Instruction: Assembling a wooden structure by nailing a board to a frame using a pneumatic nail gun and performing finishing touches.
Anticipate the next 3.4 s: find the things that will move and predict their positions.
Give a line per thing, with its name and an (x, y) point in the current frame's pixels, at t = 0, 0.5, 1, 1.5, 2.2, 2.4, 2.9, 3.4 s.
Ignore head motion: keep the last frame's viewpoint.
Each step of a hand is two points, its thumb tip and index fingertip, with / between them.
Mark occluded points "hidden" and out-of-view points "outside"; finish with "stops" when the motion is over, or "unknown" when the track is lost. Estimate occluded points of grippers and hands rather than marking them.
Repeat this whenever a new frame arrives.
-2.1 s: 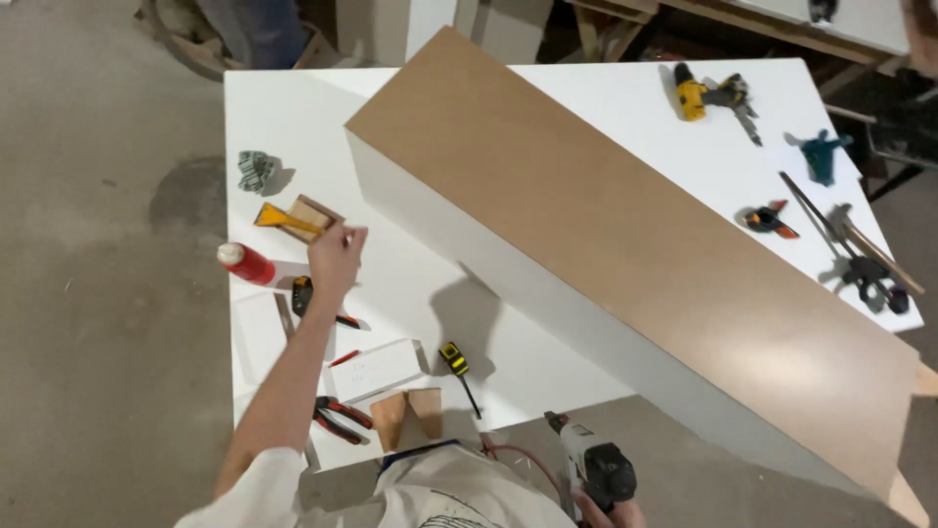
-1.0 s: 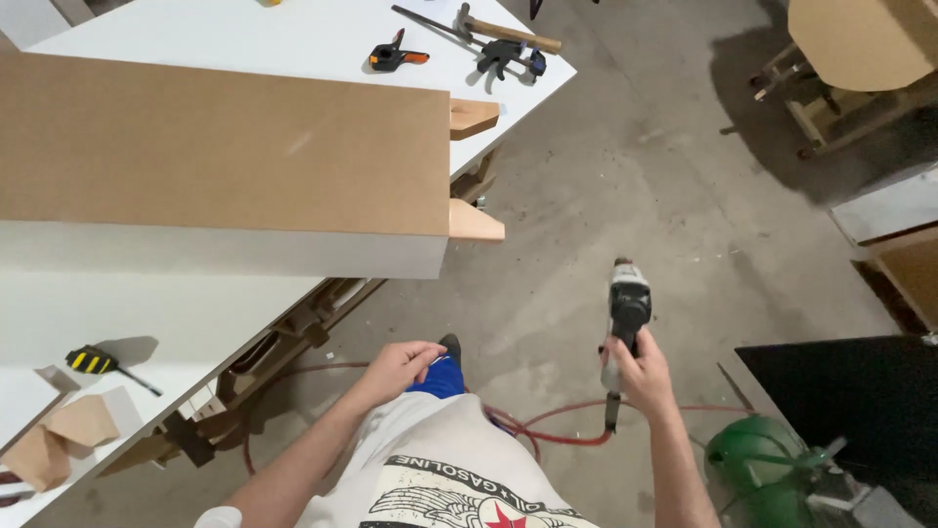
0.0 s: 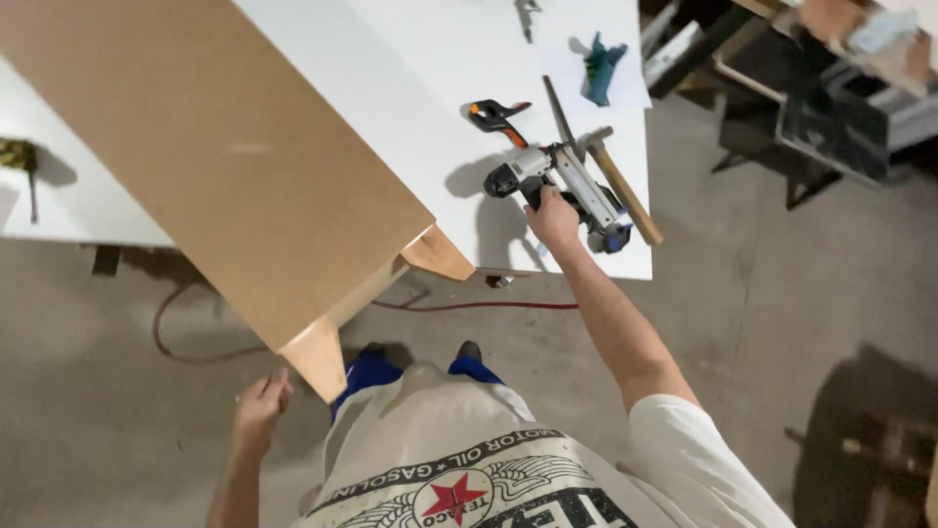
pneumatic nail gun with red hose: (539, 173) (515, 175) (515, 174) (526, 181) stops
long wooden cabinet with legs: (205, 139) (205, 139) (205, 139) (205, 139) (258, 101) (256, 98) (158, 153) (126, 166)
left hand: (290, 374)/(297, 391) (332, 420)/(349, 433) (318, 445)/(327, 444) (230, 461)/(243, 474) (318, 302)/(342, 308) (317, 304)/(346, 310) (192, 378)/(223, 354) (212, 418)/(250, 390)
right hand: (528, 205)/(544, 197) (509, 206)/(519, 190) (516, 199)/(524, 183) (449, 287)/(452, 290) (457, 245)/(434, 255) (453, 255)/(436, 259) (341, 343)/(331, 333) (323, 350)/(311, 348)

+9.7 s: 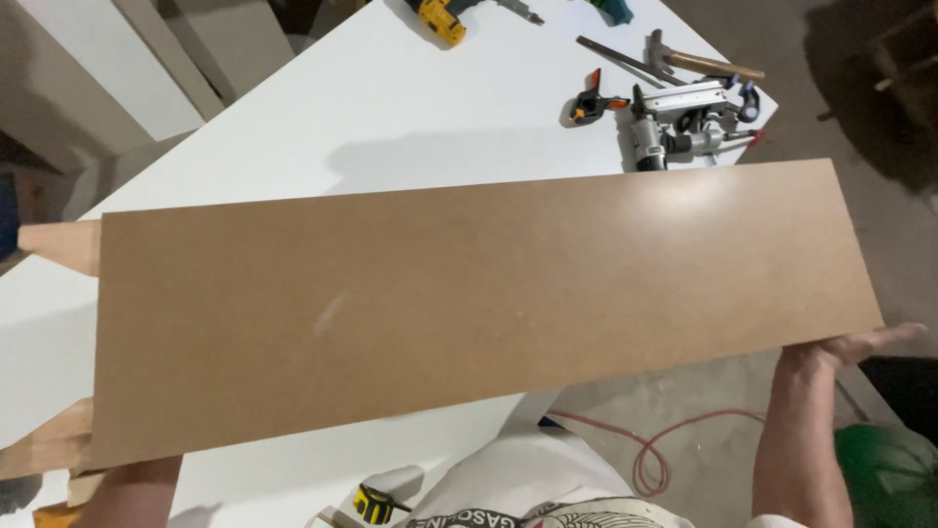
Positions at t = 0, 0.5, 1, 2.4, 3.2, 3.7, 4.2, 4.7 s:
pneumatic nail gun with red hose: (674, 120) (674, 120) (674, 120) outside outside outside outside outside
long wooden cabinet with legs: (469, 301) (471, 278) (474, 246) stops
right hand: (918, 324)/(879, 265) (907, 373)/(854, 349) (848, 176)/(839, 199) outside outside outside outside outside

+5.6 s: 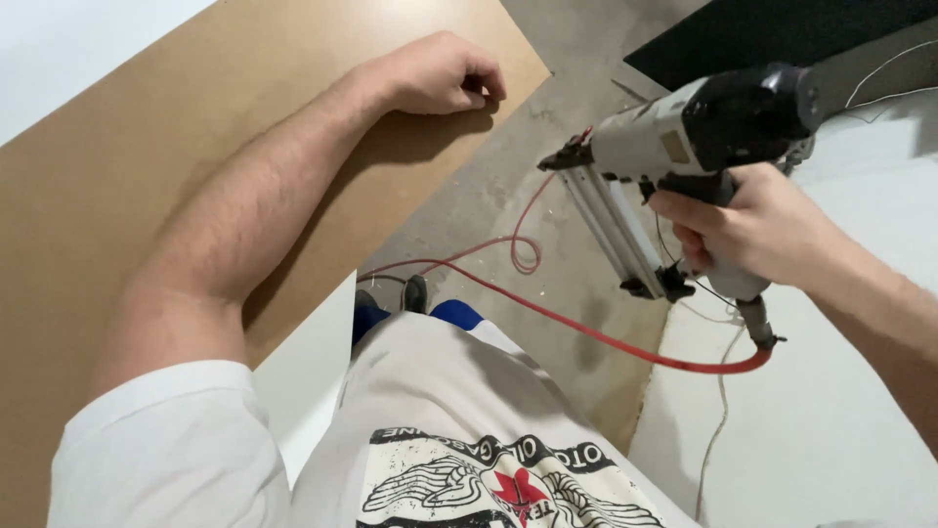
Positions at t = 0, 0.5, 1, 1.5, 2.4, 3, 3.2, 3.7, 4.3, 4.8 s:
pneumatic nail gun with red hose: (652, 161) (607, 127) (566, 103) (566, 92) (557, 91) (550, 85) (556, 97) (557, 174) (391, 144) (386, 143)
left hand: (477, 106)/(499, 103) (421, 109)/(459, 102) (436, 105)/(494, 109) (436, 102)/(493, 106) (437, 105)/(492, 109) (434, 97)/(492, 92) (434, 105)/(489, 100) (332, 106)/(366, 88) (292, 133)/(362, 140) (297, 136)/(360, 155)
right hand: (650, 200)/(694, 240) (602, 168)/(648, 208) (567, 137)/(605, 167) (565, 128)/(592, 153) (557, 132)/(594, 163) (553, 124)/(598, 162) (562, 143)/(599, 172) (558, 217)/(598, 251) (400, 181)/(432, 207) (398, 178)/(431, 206)

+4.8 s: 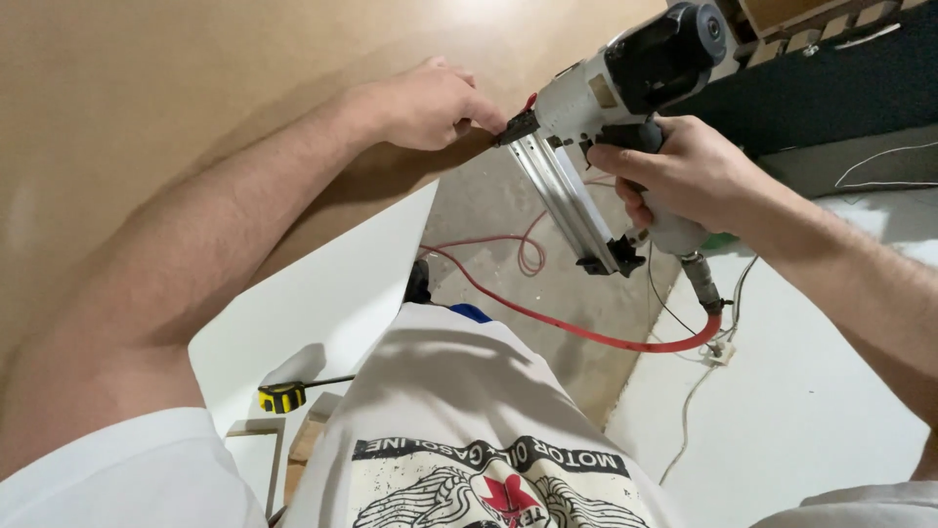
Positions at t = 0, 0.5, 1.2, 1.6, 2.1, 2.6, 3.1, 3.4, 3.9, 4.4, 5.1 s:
pneumatic nail gun with red hose: (594, 117) (594, 116) (608, 164) (545, 111) (448, 82) (443, 82) (440, 87) (433, 92) (471, 172) (405, 236) (367, 404)
left hand: (449, 119)/(500, 143) (455, 119)/(504, 144) (407, 97)/(451, 95) (285, 101)/(356, 96) (280, 88)/(376, 107) (270, 89)/(375, 113) (284, 93)/(375, 121) (294, 101)/(369, 112) (218, 93)/(276, 81) outside (22, 91)/(45, 60)
right hand: (593, 151)/(627, 175) (591, 151)/(619, 175) (600, 192)/(629, 224) (541, 155)/(584, 206) (447, 123)/(484, 164) (445, 122)/(480, 157) (440, 131)/(475, 173) (434, 139)/(460, 171) (469, 201)/(490, 224) (410, 257)/(443, 274) (360, 429)/(387, 467)

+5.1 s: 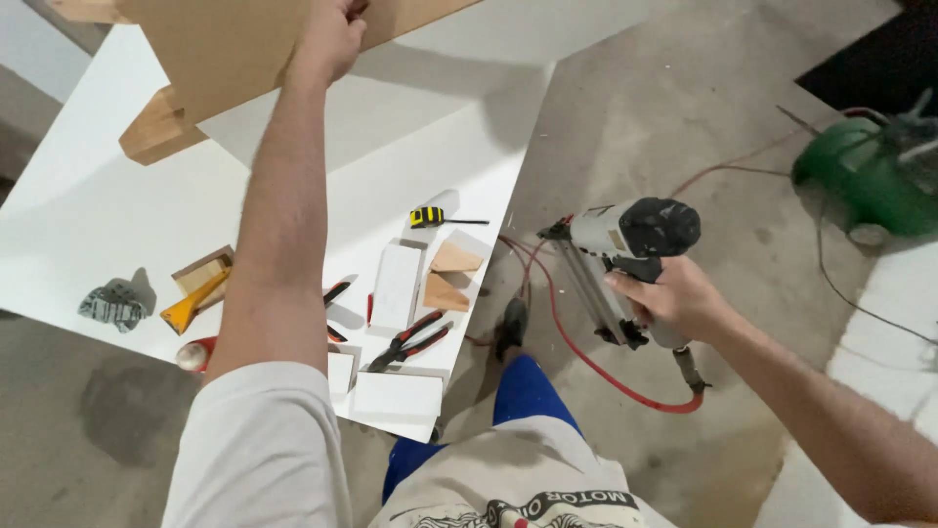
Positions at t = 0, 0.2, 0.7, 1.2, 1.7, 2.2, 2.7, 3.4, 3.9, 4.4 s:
pneumatic nail gun with red hose: (616, 249) (622, 285) (581, 246) (482, 30) (479, 20) (494, 27) (498, 31) (456, 4) (340, 8) (336, 14)
left hand: (365, 24)/(377, 4) (365, 27)/(376, 11) (376, 29)/(400, 28) (436, 31)/(460, 36) (438, 26)/(472, 27) (436, 31)/(471, 29) (435, 30)/(470, 32) (433, 34)/(467, 28) (373, 69)/(398, 73) (352, 71)/(378, 69)
right hand: (608, 277)/(638, 313) (611, 312)/(645, 349) (572, 269)/(582, 255) (487, 52)/(506, 73) outside/(512, 6) (509, 2)/(529, 10) (512, 7)/(534, 22) (459, 4)/(485, 32) (348, 40)/(359, 56) (341, 31)/(357, 45)

